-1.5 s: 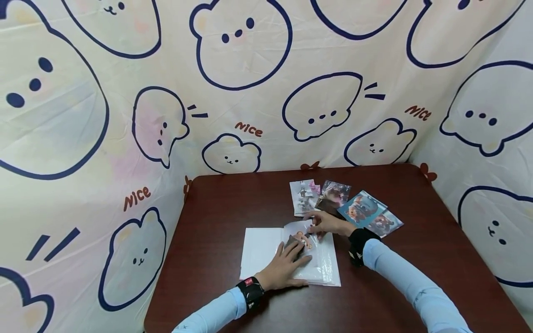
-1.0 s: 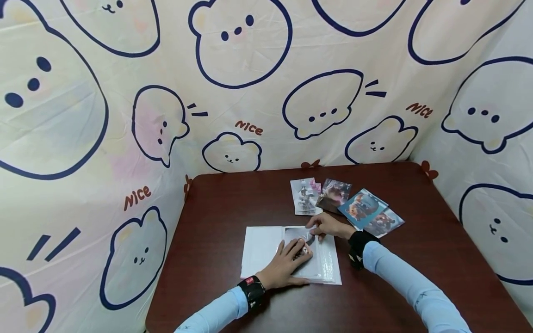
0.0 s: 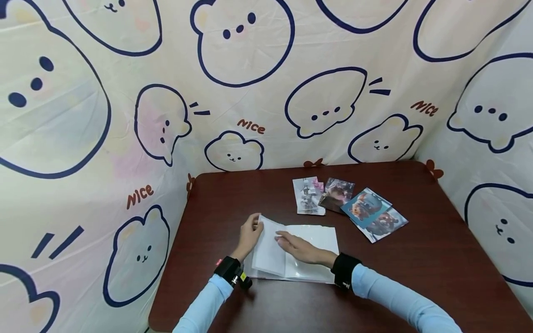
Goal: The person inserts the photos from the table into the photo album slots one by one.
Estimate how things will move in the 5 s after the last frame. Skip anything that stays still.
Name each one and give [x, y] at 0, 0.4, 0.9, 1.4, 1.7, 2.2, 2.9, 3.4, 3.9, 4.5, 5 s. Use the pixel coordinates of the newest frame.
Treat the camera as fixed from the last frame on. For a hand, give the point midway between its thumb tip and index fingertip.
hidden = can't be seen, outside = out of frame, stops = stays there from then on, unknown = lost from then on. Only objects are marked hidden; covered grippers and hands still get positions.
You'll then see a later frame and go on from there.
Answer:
pale gray and pink photo: [306, 195] [306, 195] [306, 195] [306, 195] [306, 195] [305, 194] [302, 194] [292, 204] [287, 209] [293, 212] [299, 199]
left hand: [271, 219] [264, 228] [286, 238] [296, 244] [295, 243] [294, 243] [293, 212] [299, 209] [287, 220] [293, 221] [312, 244]
right hand: [286, 236] [283, 255] [299, 225] [307, 208] [309, 209] [309, 208] [310, 201] [301, 216] [306, 215] [316, 215] [320, 203]

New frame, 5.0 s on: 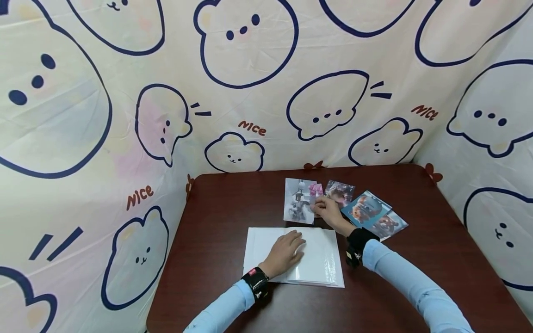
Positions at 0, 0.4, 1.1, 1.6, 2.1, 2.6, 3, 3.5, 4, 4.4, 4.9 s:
pale gray and pink photo: [300, 201] [299, 202] [304, 205] [310, 209] [300, 206] [307, 208] [303, 219] [304, 228] [305, 240] [304, 247] [305, 252]
left hand: [312, 246] [314, 246] [313, 246] [314, 245] [315, 246] [315, 246] [317, 250] [319, 271] stops
right hand: [321, 205] [320, 207] [324, 213] [329, 216] [322, 212] [328, 216] [321, 206] [317, 209] [316, 221] [317, 227] [317, 227]

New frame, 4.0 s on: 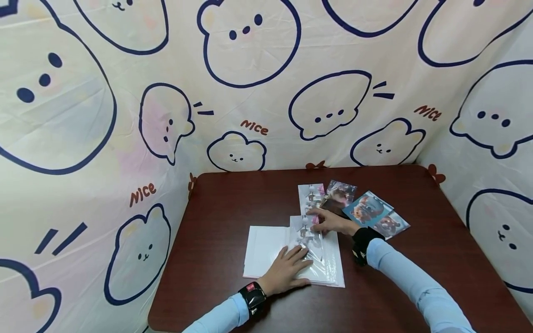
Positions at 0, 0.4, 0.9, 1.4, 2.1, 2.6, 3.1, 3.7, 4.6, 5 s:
pale gray and pink photo: [306, 240] [305, 247] [306, 251] [283, 241] hidden hidden hidden hidden hidden hidden
right hand: [317, 221] [318, 227] [318, 227] [299, 226] [284, 257] [304, 226] [340, 213] [358, 197] [357, 199] [351, 194]

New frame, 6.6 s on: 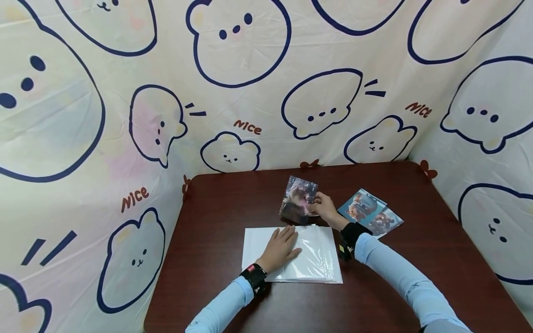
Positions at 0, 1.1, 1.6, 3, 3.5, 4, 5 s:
dark purple photo: [298, 201] [304, 209] [299, 218] [303, 249] [298, 246] hidden hidden
left hand: [307, 241] [308, 241] [314, 251] [320, 270] [305, 237] [267, 216] [287, 231]
right hand: [318, 205] [321, 208] [316, 199] [317, 230] [307, 214] [280, 237] [320, 203]

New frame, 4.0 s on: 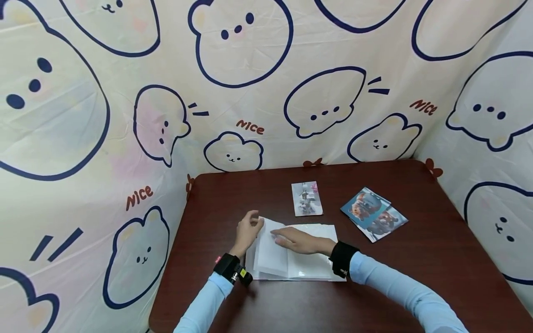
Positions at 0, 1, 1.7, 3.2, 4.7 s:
pale gray and pink photo: [306, 199] [306, 199] [306, 199] [295, 198] [304, 208]
left hand: [269, 215] [290, 230] [306, 242] [312, 241] [313, 243]
right hand: [282, 236] [323, 202] [325, 204] [318, 208] [327, 213]

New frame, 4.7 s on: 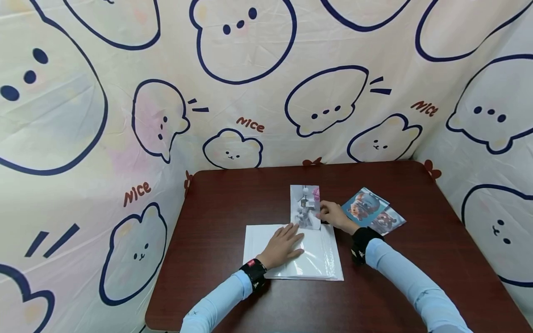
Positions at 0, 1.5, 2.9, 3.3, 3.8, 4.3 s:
pale gray and pink photo: [305, 207] [301, 212] [302, 238] [302, 244] [302, 248] [284, 240]
right hand: [326, 213] [318, 211] [315, 222] [316, 225] [316, 225] [298, 218]

